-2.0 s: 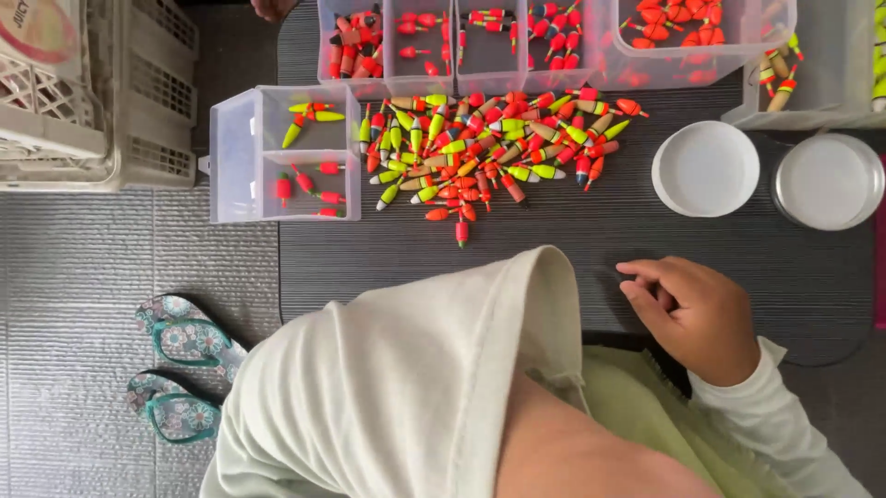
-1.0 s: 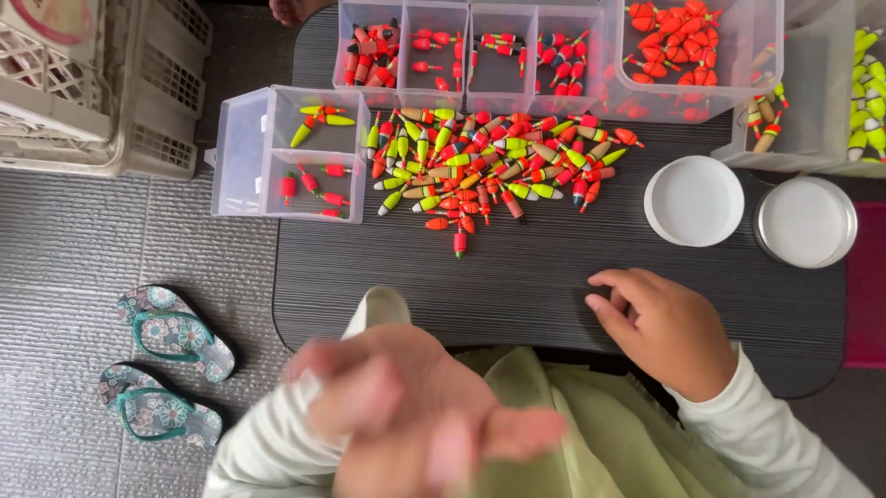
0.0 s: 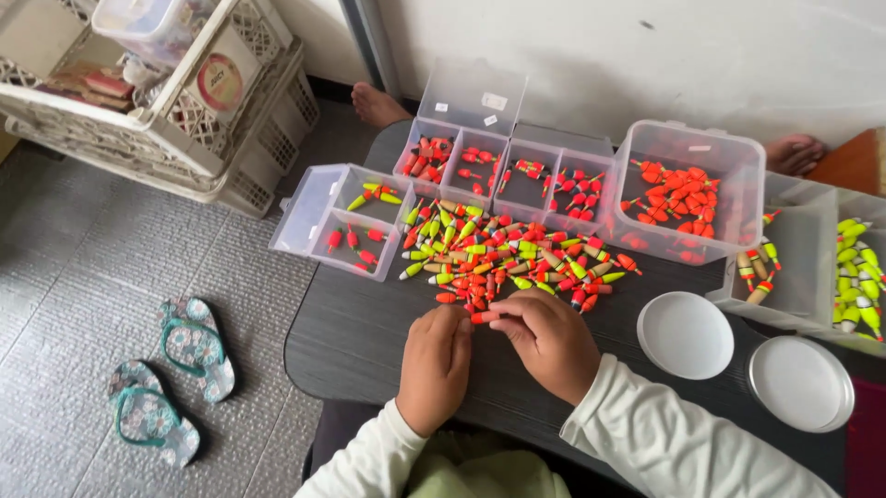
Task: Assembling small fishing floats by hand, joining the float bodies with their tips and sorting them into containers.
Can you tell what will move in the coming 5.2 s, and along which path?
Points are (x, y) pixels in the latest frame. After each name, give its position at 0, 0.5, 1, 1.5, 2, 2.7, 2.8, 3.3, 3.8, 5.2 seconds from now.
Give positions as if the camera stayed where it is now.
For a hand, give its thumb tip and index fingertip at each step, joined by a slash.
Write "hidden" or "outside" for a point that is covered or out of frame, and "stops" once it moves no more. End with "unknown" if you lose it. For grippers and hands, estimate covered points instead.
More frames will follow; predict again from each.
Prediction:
left hand: (463, 317)/(470, 331) (459, 316)/(466, 327) (463, 319)/(468, 328) (463, 319)/(468, 330) (460, 318)/(465, 333) (465, 317)/(467, 335) (458, 314)/(463, 328) (462, 315)/(468, 330) (466, 318)/(470, 332) (491, 271)/(487, 248)
right hand: (489, 320)/(488, 304) (486, 320)/(490, 299) (489, 316)/(491, 308) (490, 310)/(493, 310) (491, 312)/(494, 316) (490, 314)/(492, 317) (490, 316)/(489, 302) (493, 310)/(504, 329) (496, 308)/(497, 313) (492, 315)/(491, 313)

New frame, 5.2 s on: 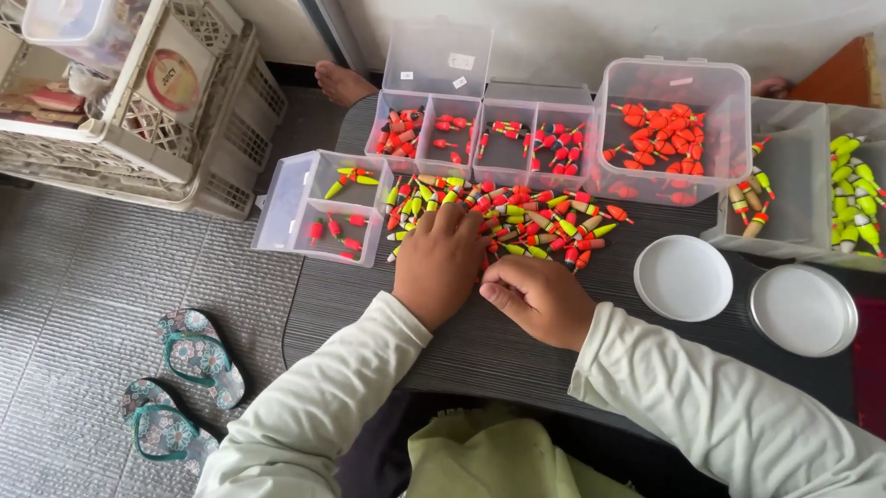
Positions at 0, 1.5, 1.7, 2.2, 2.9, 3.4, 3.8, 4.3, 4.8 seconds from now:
left hand: (481, 243)/(473, 221) (483, 234)/(480, 229) (485, 237)/(484, 231) (489, 239)/(487, 240) (483, 233)/(482, 236) (490, 243)/(486, 239) (490, 243)/(490, 241) (478, 235)/(482, 232) (462, 229)/(467, 230)
right hand: (485, 288)/(484, 285) (511, 241)/(515, 227) (515, 238)/(517, 236) (525, 232)/(525, 265) (511, 242)/(519, 230) (515, 236)/(513, 229) (525, 235)/(525, 269) (520, 238)/(517, 242) (528, 234)/(523, 263)

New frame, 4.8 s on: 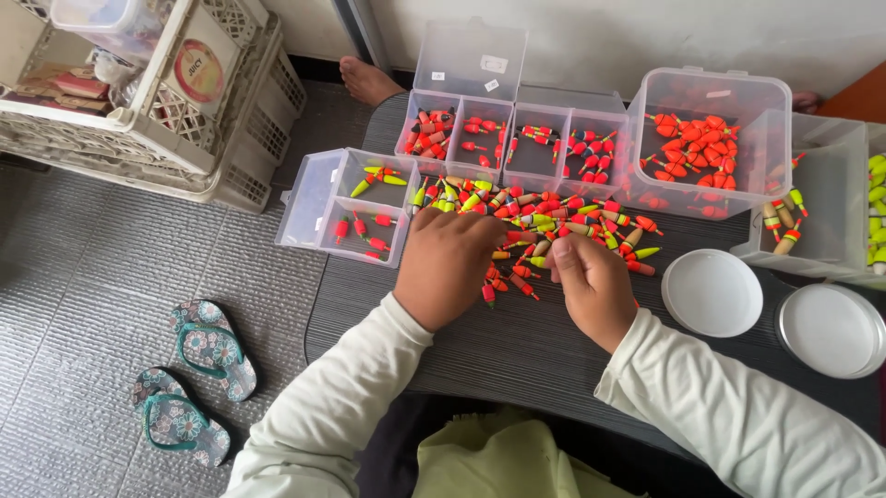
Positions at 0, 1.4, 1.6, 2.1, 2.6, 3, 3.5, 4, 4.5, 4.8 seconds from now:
red and brown float: hidden (526, 280) (525, 280) (525, 271) (528, 274) (530, 265) (503, 309) (508, 303) (511, 301) (507, 309)
left hand: (493, 233)/(498, 234) (412, 105)/(418, 101) (411, 101)/(414, 99) (457, 279)/(453, 255) (527, 329)/(503, 281) (523, 318)/(510, 295) (484, 305)/(489, 304) (491, 304)/(508, 299) (498, 306)/(497, 305) (479, 305)/(497, 321)
right hand: (559, 241)/(551, 269) (530, 267)/(532, 264) (531, 267)/(533, 267) (519, 284)/(523, 267) (525, 285)/(528, 265) (539, 279)/(552, 274) (513, 308)/(516, 301) (521, 304)/(516, 300) (531, 299)/(527, 309) (531, 307)/(529, 307)

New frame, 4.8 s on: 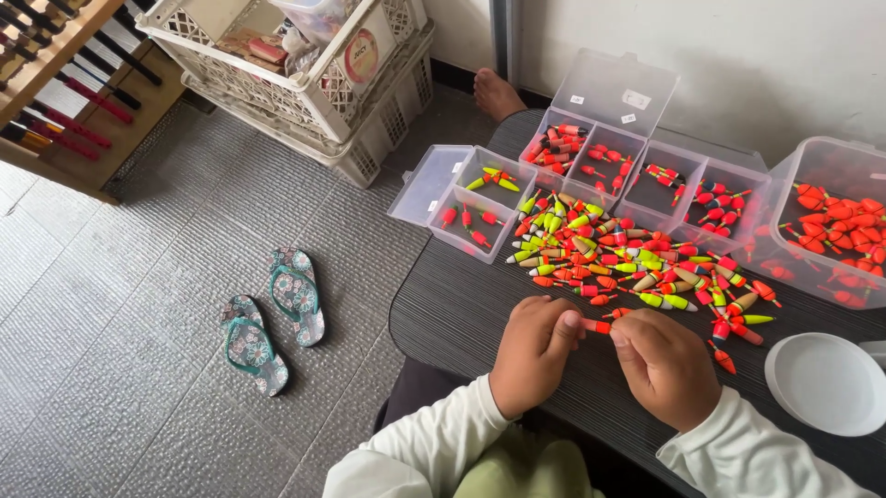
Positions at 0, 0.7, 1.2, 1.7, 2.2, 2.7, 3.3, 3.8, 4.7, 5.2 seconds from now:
red and brown float: (597, 326) (618, 312) (584, 332) (586, 321) (616, 151) hidden hidden hidden hidden hidden
small orange float: (619, 313) (619, 313) (619, 313) (619, 313) (619, 313) (619, 313) (607, 347) (616, 337) stops
left hand: (576, 312)/(583, 335) (571, 313)/(579, 322) (574, 311)/(570, 334) (576, 315)/(578, 314) (580, 323)/(556, 280) (578, 334)/(570, 290) (603, 337)/(601, 337) stops
right hand: (620, 333)/(617, 333) (636, 319)/(628, 328) (601, 337)/(599, 338) (595, 329)/(601, 336) (630, 181)/(636, 205) (600, 345)/(613, 330) (611, 349)/(611, 337) (618, 344)/(621, 332) (621, 342)/(628, 347) (613, 341)/(627, 343)

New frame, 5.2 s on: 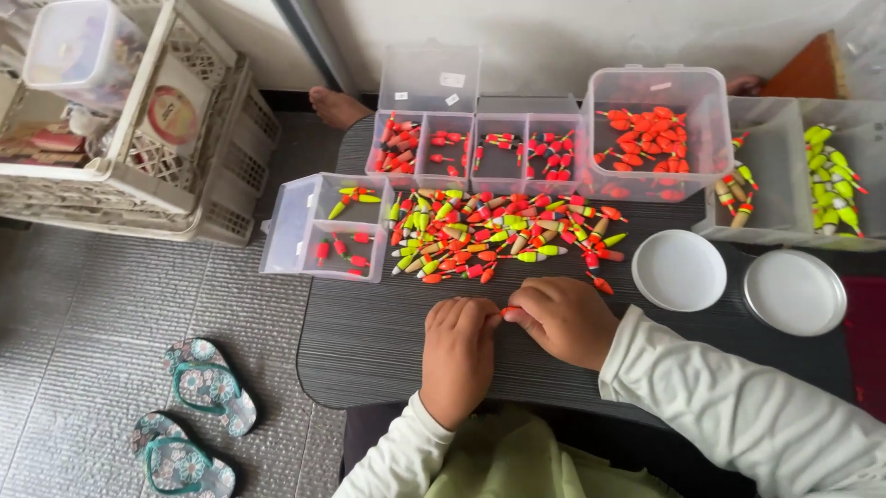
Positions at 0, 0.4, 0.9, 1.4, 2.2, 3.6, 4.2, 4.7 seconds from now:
neon yellow float: (530, 256) (530, 256) (530, 256) (530, 256) (530, 256) (530, 256) (524, 264) (506, 302)
left hand: (490, 315)/(493, 319) (489, 313)/(492, 318) (495, 309)/(491, 313) (497, 314)/(496, 320) (496, 314)/(497, 317) (498, 313)/(496, 299) (503, 315)/(500, 305) (486, 311)/(489, 313)
right hand: (506, 314)/(521, 309) (507, 316)/(513, 307) (509, 317)/(504, 300) (510, 316)/(509, 305) (510, 318)/(511, 303) (632, 198)/(647, 167) (531, 279)/(532, 257) (519, 305)/(512, 293)

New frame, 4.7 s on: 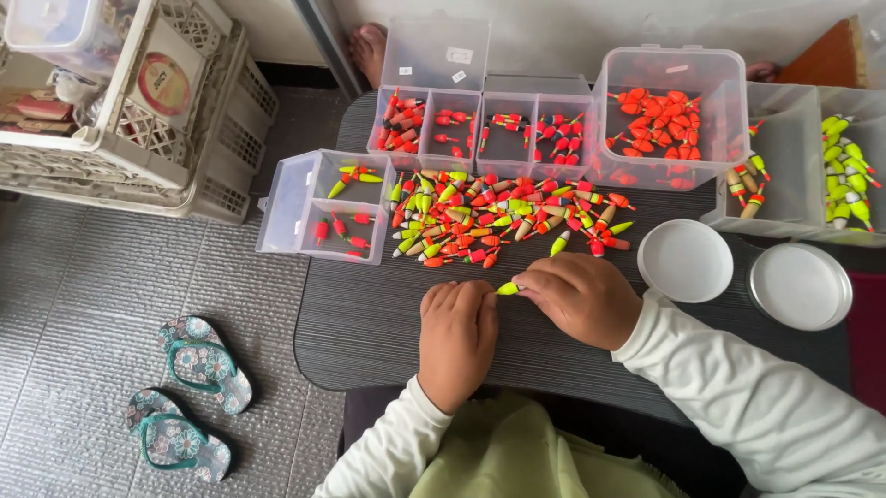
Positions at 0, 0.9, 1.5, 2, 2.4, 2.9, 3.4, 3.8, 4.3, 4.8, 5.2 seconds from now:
neon yellow float: (509, 288) (511, 293) (514, 295) (514, 293) (547, 301) (571, 273) (567, 281) (558, 291) (564, 289) (559, 297) (561, 299)
left hand: (489, 296)/(493, 298) (489, 298)/(495, 301) (495, 298)/(498, 302) (495, 300)/(495, 304) (505, 305)/(508, 302) (475, 288)/(483, 283) (547, 468)/(547, 461) (552, 431)/(551, 422) (500, 412)/(502, 401) (540, 412)/(541, 393) (534, 390)/(537, 368)
right hand: (523, 291)/(517, 279) (515, 296)/(522, 286) (511, 303)/(523, 287) (516, 303)/(521, 286) (545, 303)/(572, 297) (573, 281)/(574, 258) (567, 285)/(572, 275) (559, 293)/(564, 283) (564, 291)/(574, 283) (561, 296)/(579, 293) (562, 298)/(576, 293)

